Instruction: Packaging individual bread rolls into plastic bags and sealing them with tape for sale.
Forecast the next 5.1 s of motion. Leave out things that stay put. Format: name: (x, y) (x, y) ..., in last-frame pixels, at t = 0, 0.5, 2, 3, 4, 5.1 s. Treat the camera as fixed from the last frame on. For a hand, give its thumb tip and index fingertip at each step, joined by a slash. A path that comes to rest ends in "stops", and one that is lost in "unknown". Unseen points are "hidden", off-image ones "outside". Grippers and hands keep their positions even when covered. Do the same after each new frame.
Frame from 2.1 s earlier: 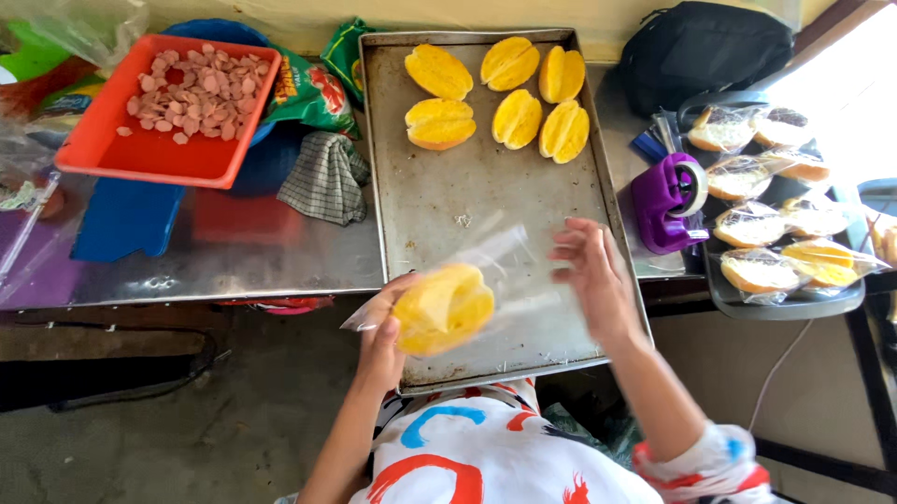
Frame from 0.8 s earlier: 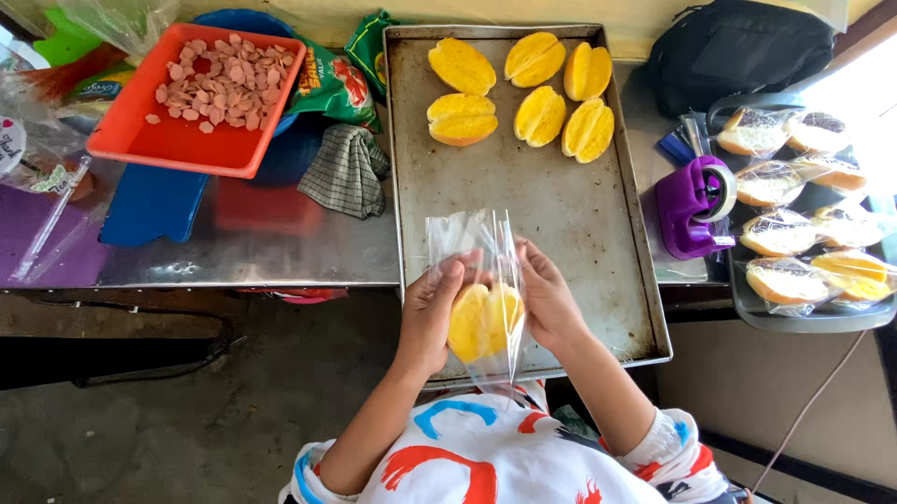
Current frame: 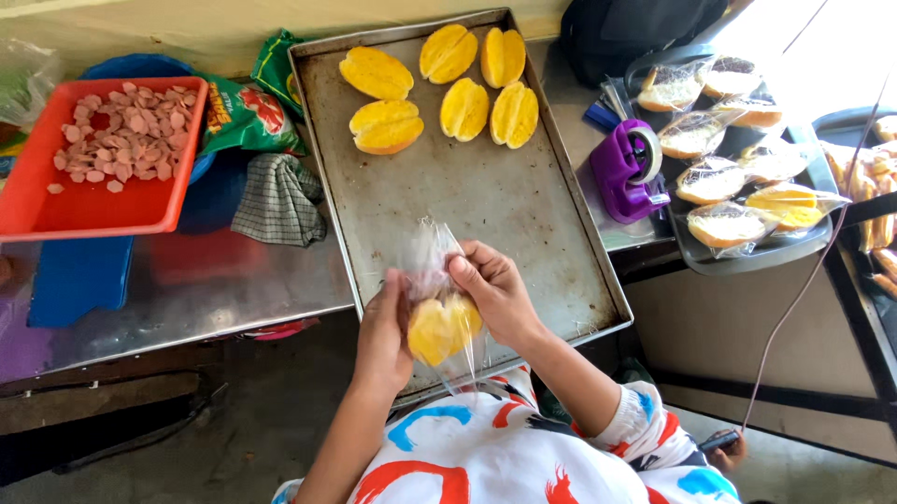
yellow bread roll in clear bag: (444, 328) (453, 328) (535, 384) (538, 313) (578, 311) (600, 342)
left hand: (395, 272)/(421, 270) (439, 286)/(447, 273) (530, 339)/(520, 350) (507, 270)/(507, 283) (544, 252)/(540, 284) (586, 264)/(581, 286)
right hand: (449, 256)/(443, 264) (455, 251)/(446, 252) (548, 341)/(534, 356) (657, 191)/(653, 195) (625, 232)/(621, 246) (591, 350)/(604, 353)

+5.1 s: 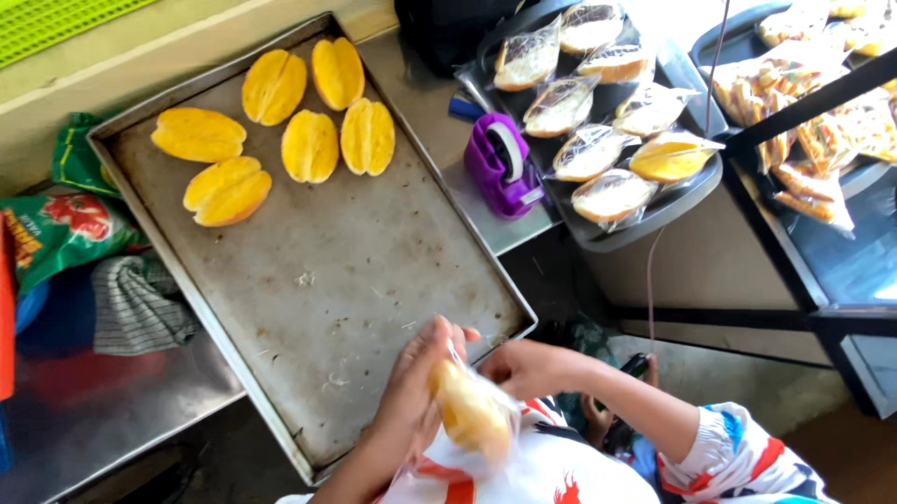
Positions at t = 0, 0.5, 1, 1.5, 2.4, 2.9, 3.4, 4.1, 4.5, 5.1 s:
yellow bread roll in clear bag: (474, 409) (523, 195) (437, 233) (441, 220) (451, 189) stops
bagged chocolate and cheese roll: (527, 59) (527, 59) (527, 59) (535, 56) (533, 22) stops
bagged chocolate and cheese roll: (590, 27) (590, 27) (590, 27) (604, 30) (581, 10) stops
bagged chocolate and cheese roll: (614, 64) (614, 64) (614, 64) (614, 64) (653, 35) outside outside stops
bagged chocolate and cheese roll: (559, 106) (559, 106) (559, 106) (559, 106) (559, 106) (565, 104) (575, 107) (560, 125) (567, 111) (571, 140)
bagged chocolate and cheese roll: (650, 109) (650, 109) (650, 109) (650, 109) (650, 109) (650, 109) (642, 97) (619, 79) stops
bagged chocolate and cheese roll: (587, 153) (587, 153) (587, 153) (587, 153) (587, 153) (587, 153) (587, 153) (589, 152) (660, 117) (653, 61)
left hand: (442, 330)/(445, 352) (477, 172)/(477, 177) (415, 199)/(370, 200) (527, 66)/(514, 61) (555, 46)/(539, 62) (566, 110)/(564, 100) (570, 94)/(583, 97) (551, 99)/(569, 103) (551, 87)/(569, 93) (570, 127)/(585, 125)
right hand: (486, 393)/(502, 389) (556, 180)/(531, 166) (610, 19)/outside (622, 27)/(620, 19) (671, 25)/(668, 25) (628, 22)/outside (668, 93)/(662, 78) (624, 152)/(606, 132) (699, 85)/(687, 85) (663, 57)/(687, 30)

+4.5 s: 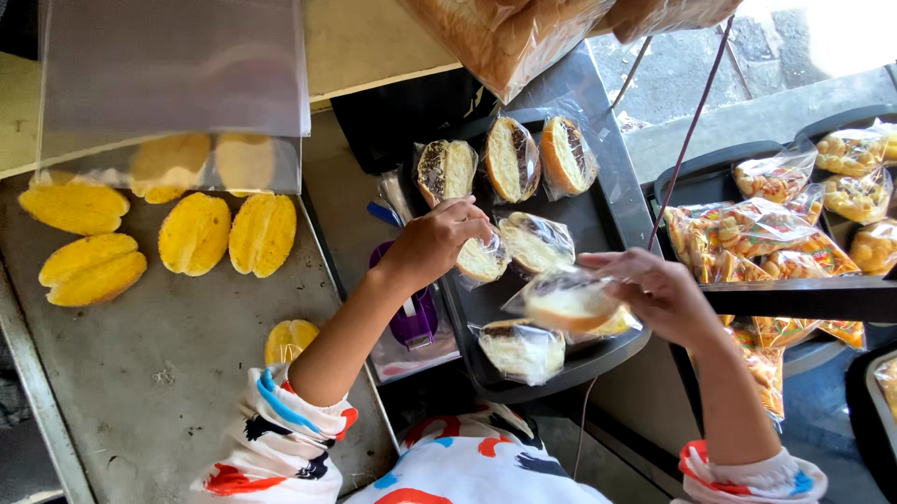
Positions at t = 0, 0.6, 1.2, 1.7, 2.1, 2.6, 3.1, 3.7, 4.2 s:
yellow bread roll in clear bag: (292, 344) (292, 344) (292, 344) (292, 344) (292, 344) (292, 344) (292, 344) (424, 316) (629, 312)
yellow bread roll in clear bag: (607, 323) (607, 323) (607, 323) (607, 323) (607, 323) (564, 317) stops
bagged chocolate and cheese roll: (481, 256) (489, 278) (495, 273) (487, 264) (479, 259) stops
bagged chocolate and cheese roll: (566, 301) (591, 214) (598, 226) stops
left hand: (463, 232)/(481, 243) (486, 268)/(501, 271) (490, 255)/(498, 256) (474, 275)/(481, 228) (515, 394)/(481, 316) (510, 382)/(500, 326) (327, 384)/(247, 369) (458, 422)/(430, 338) (515, 388)/(478, 329)
right hand: (606, 287)/(594, 282) (599, 216)/(629, 193) (540, 234)/(556, 234) (548, 369)/(557, 350) (530, 363)/(556, 340) (568, 337)/(586, 324) (550, 329)/(576, 279) (413, 401)/(461, 302) (612, 333)/(649, 291)

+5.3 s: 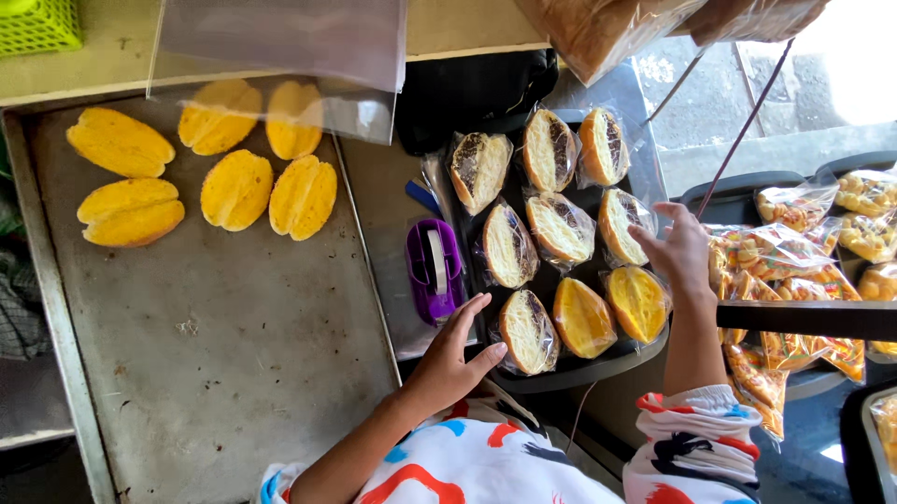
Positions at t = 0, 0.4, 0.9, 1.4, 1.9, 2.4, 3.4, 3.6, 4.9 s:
clear plastic bag: hidden hidden hidden hidden (282, 17) outside outside (209, 494) outside
left hand: (502, 344)/(490, 295) (526, 328)/(515, 277) (478, 310)/(473, 267) (315, 362)/(310, 337) (197, 406)/(196, 373) outside outside/(158, 482) outside/(208, 473) outside/(199, 480)
right hand: (629, 228)/(659, 208) (640, 222)/(661, 210) (537, 251)/(526, 246) (325, 133)/(317, 87) (321, 12)/(389, 13) outside outside/(177, 485) outside/(187, 498) outside

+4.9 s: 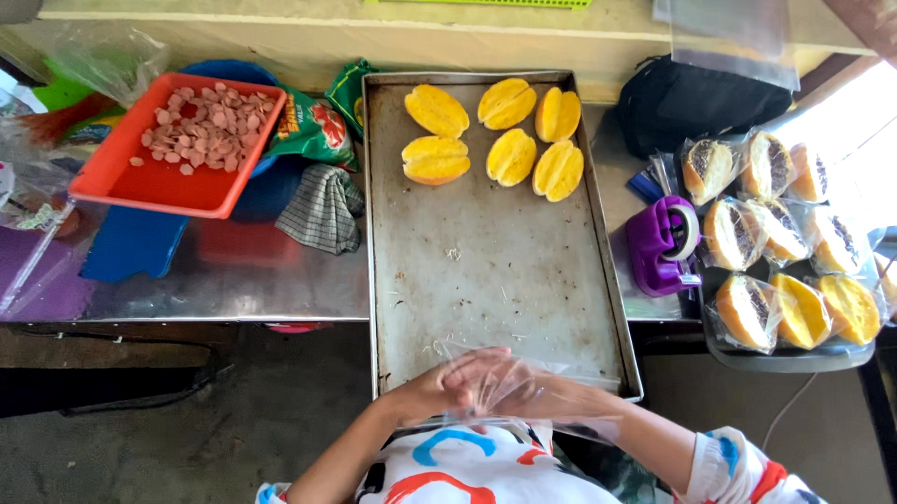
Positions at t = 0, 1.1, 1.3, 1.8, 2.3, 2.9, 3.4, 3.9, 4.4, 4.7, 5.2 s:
yellow split bread roll: (558, 171) (558, 175) (567, 171) (557, 213) (521, 306) (489, 333) (507, 298) (487, 312) (497, 319) (497, 320) (503, 330)
clear plastic bag: (512, 392) (425, 296) (407, 303) (426, 287) (490, 312) (504, 328) (519, 271) (495, 287) (496, 292) (499, 295) (505, 313)
left hand: (478, 400)/(507, 355) (381, 313)/(401, 289) (357, 319)/(385, 297) (375, 303)/(396, 275) (438, 323)/(460, 277) (444, 333)/(474, 297) (481, 392)/(472, 281) (462, 254)/(484, 242) (482, 263)/(499, 268) (483, 263)/(486, 241) (491, 274)/(489, 264)
right hand: (472, 415)/(450, 389) (558, 194)/(540, 195) (568, 187)/(570, 189) (588, 237)/(578, 228) (572, 294)/(543, 286) (548, 308)/(531, 288) (552, 258)/(531, 252) (540, 256)/(521, 261) (524, 251)/(515, 256) (531, 247)/(516, 263) (527, 264)/(520, 263)

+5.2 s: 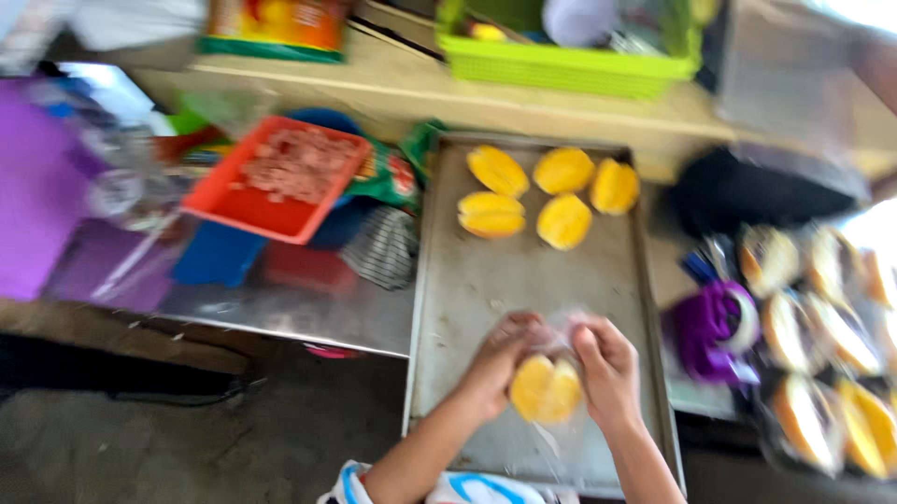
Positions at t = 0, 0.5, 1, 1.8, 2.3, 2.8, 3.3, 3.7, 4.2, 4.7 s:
yellow split bread roll: (545, 389) (536, 393) (528, 412) (541, 475) (560, 459) (559, 426) (579, 427) (602, 469) outside (590, 431)
clear plastic bag: (549, 372) (543, 381) (532, 403) (546, 467) (563, 461) (561, 431) (570, 438) (593, 473) outside (593, 434)
left hand: (539, 331)/(539, 321) (542, 345)/(548, 346) (538, 360)/(543, 353) (542, 420)/(538, 424) (559, 403)/(552, 409) (550, 367)/(551, 373) (572, 355)/(573, 371) (602, 386)/(595, 408) (605, 435)/(591, 452) (569, 359)/(571, 378)
right hand: (577, 327)/(570, 324) (572, 320)/(567, 310) (547, 355)/(553, 325) (565, 424)/(551, 438) (699, 401)/(682, 380) (756, 381)/(752, 386) (733, 393)/(731, 401) (655, 435)/(647, 466) (594, 499)/outside (648, 445)/(608, 417)

